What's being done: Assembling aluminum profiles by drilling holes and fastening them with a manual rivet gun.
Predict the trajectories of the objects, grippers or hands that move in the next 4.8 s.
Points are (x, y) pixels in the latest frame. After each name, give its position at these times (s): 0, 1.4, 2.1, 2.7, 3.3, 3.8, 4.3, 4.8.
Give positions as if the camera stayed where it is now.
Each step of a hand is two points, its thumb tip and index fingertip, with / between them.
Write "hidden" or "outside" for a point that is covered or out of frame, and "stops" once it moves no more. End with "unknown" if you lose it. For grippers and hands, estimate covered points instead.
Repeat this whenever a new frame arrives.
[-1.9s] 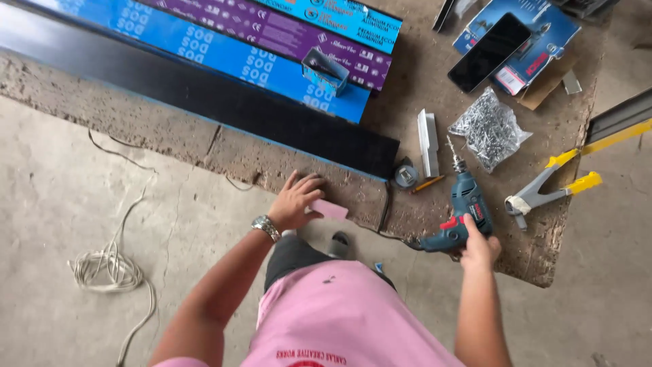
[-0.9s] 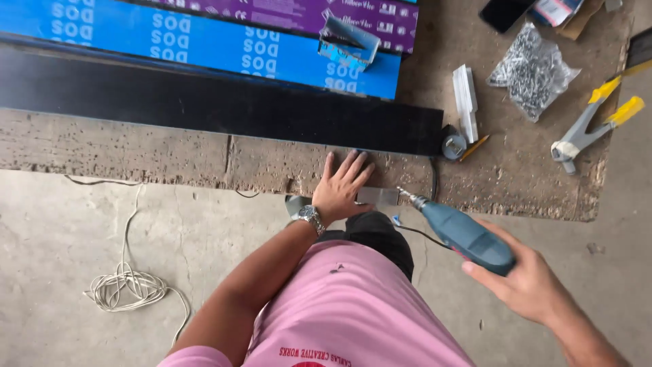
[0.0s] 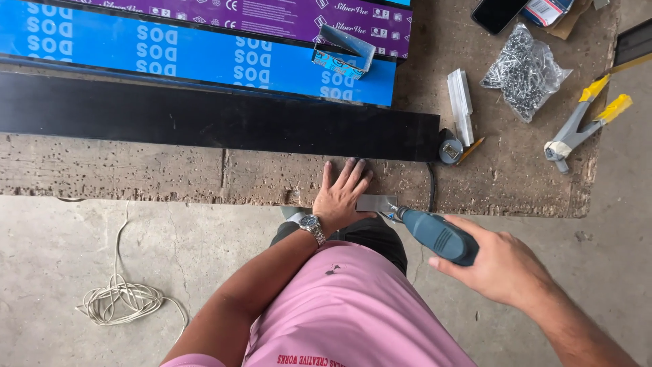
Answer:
blue corded electric drill: (438, 236) (428, 229) (432, 231) (430, 235) (441, 233) (405, 236) (402, 235) (397, 235)
right hand: (431, 261)/(447, 216) (433, 259)/(435, 210) (436, 263)/(436, 211) (441, 268)/(430, 212) (444, 260)/(449, 211) (408, 259)/(412, 214) (405, 257)/(411, 213) (402, 259)/(402, 214)

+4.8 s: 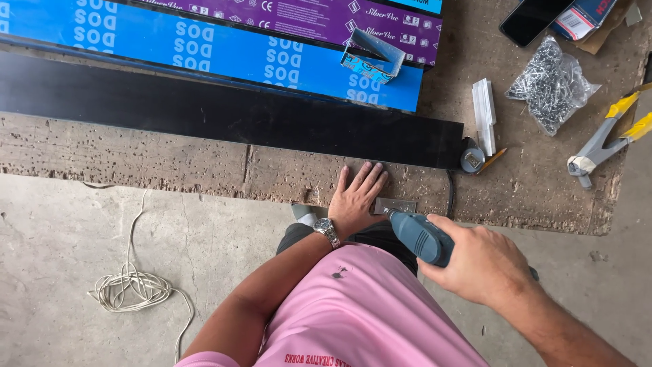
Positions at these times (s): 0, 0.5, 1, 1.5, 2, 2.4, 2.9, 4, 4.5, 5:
blue corded electric drill: (421, 238) (415, 233) (416, 239) (422, 236) (419, 235) (515, 225) (529, 188) (510, 169) stops
small aluminum angle bracket: (394, 206) (394, 204) (395, 205) (394, 205) (393, 205) (395, 206) (393, 202) (370, 182) (371, 190) (372, 204)
left hand: (391, 219)/(386, 172) (385, 219)/(386, 172) (391, 217)/(385, 172) (392, 219)/(386, 173) (390, 219)/(387, 173) (390, 218)/(387, 172) (380, 210)/(379, 189) (370, 193)/(354, 182) (364, 204)/(351, 194) (364, 214)/(361, 195)
right hand: (422, 263)/(424, 218) (413, 262)/(423, 215) (418, 267)/(421, 216) (425, 264)/(423, 214) (425, 265)/(417, 213) (518, 255)/(522, 208) (494, 199)/(549, 191) (536, 29)/(541, 31) unknown

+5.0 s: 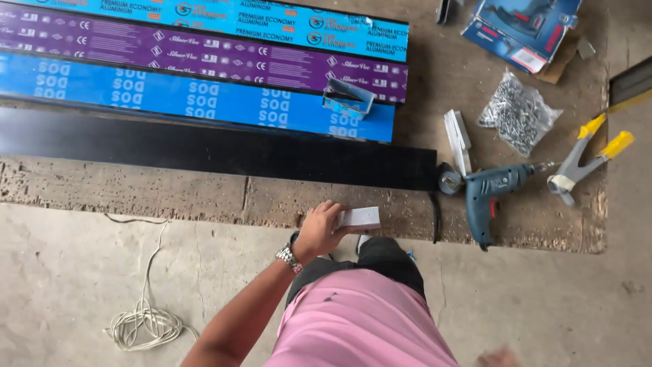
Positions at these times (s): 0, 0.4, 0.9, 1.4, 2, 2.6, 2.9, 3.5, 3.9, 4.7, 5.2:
blue corded electric drill: (491, 191) (491, 191) (491, 191) (491, 191) (491, 191) (494, 184) (581, 191) (509, 178) (500, 180) (523, 163) (480, 162)
small aluminum angle bracket: (359, 218) (372, 204) (440, 168) (424, 168) (424, 176) stops
left hand: (351, 227)/(348, 210) (361, 209)/(367, 216) (433, 185)/(422, 180) (419, 199)/(423, 141) (426, 204)/(419, 155) (412, 203)/(414, 159) (418, 204)/(416, 154) stops
right hand: (475, 353)/(496, 345) (436, 221)/(448, 195) (431, 198)/(442, 141) (418, 196)/(432, 139) (422, 208)/(426, 155) (466, 211)/(518, 177) (566, 209)/(566, 204) (516, 196)/(512, 161) (510, 196)/(503, 161) (525, 162)/(518, 166) (480, 179)/(477, 146)

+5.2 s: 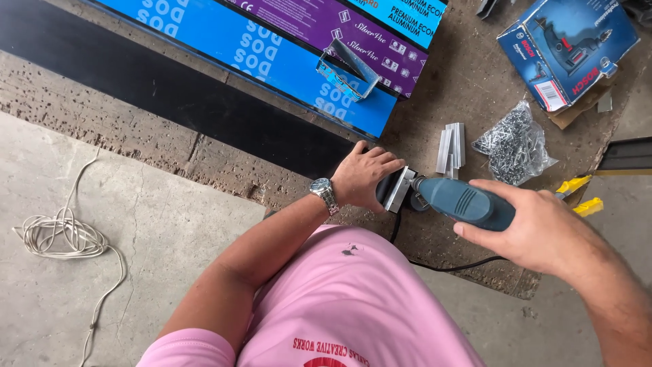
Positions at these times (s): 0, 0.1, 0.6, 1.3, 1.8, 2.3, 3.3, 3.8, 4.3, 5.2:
right hand: (459, 232)/(470, 189) (460, 228)/(470, 185) (470, 225)/(473, 191) (469, 224)/(473, 190) (470, 225)/(475, 190) (467, 222)/(472, 188) (469, 218)/(472, 185) (470, 218)/(474, 182) (466, 225)/(471, 181) (461, 232)/(463, 183)

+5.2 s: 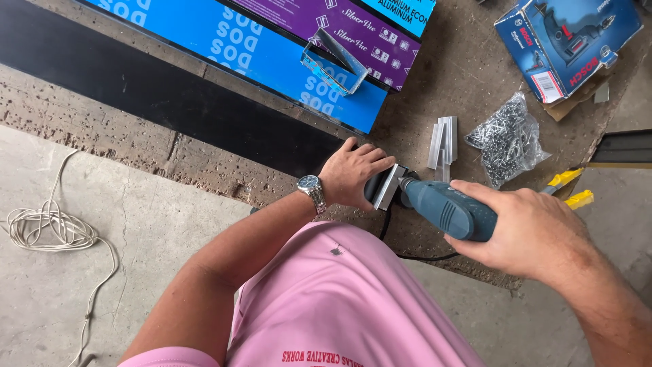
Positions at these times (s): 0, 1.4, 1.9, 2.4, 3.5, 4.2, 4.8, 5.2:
blue corded electric drill: (447, 209) (499, 228) (473, 247) (475, 230) stops
yellow-handled rivet gun: (566, 189) (566, 189) (566, 189) (566, 189) (566, 189) (566, 189) (566, 189) (519, 229)
clear plastic bag of rivets: (506, 140) (506, 140) (506, 140) (506, 140) (491, 145) (484, 157) (463, 155) (466, 152)
left hand: (374, 212)/(393, 161) (372, 213)/(394, 159) (369, 207)/(393, 157) (399, 214)/(435, 141) (494, 142)/(495, 139) (492, 156)/(488, 153) (488, 140)/(467, 136) (466, 136)/(463, 136)
right hand: (450, 240)/(454, 187) (490, 250)/(500, 213) (430, 257)/(474, 244) (531, 241)/(548, 216) (511, 166)/(522, 154) (486, 151)/(486, 152) (484, 145)/(490, 162) (510, 231)/(534, 230)

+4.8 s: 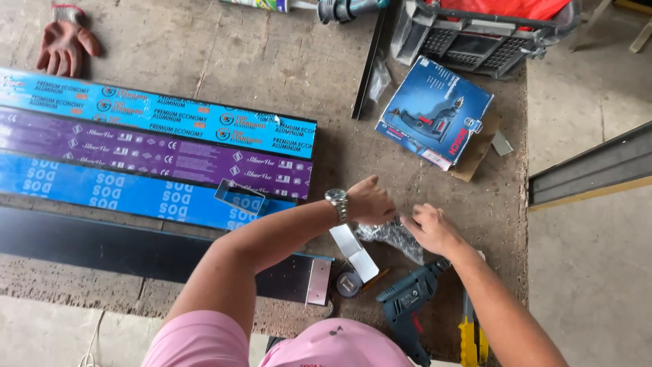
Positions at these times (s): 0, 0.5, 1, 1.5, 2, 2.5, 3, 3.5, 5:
yellow-handled rivet gun: (472, 316) (477, 295) (518, 354) outside outside outside outside outside (443, 278)
single blind rivet: hidden hidden hidden hidden outside (412, 343) outside outside hidden
left hand: (396, 217)/(383, 217) (391, 216)/(389, 217) (375, 205)/(385, 206) (363, 222)/(369, 225) outside (411, 354)/(413, 347) outside outside (333, 354)/(336, 292)
right hand: (401, 221)/(416, 234) (459, 299)/(487, 292) outside/(519, 362) unknown

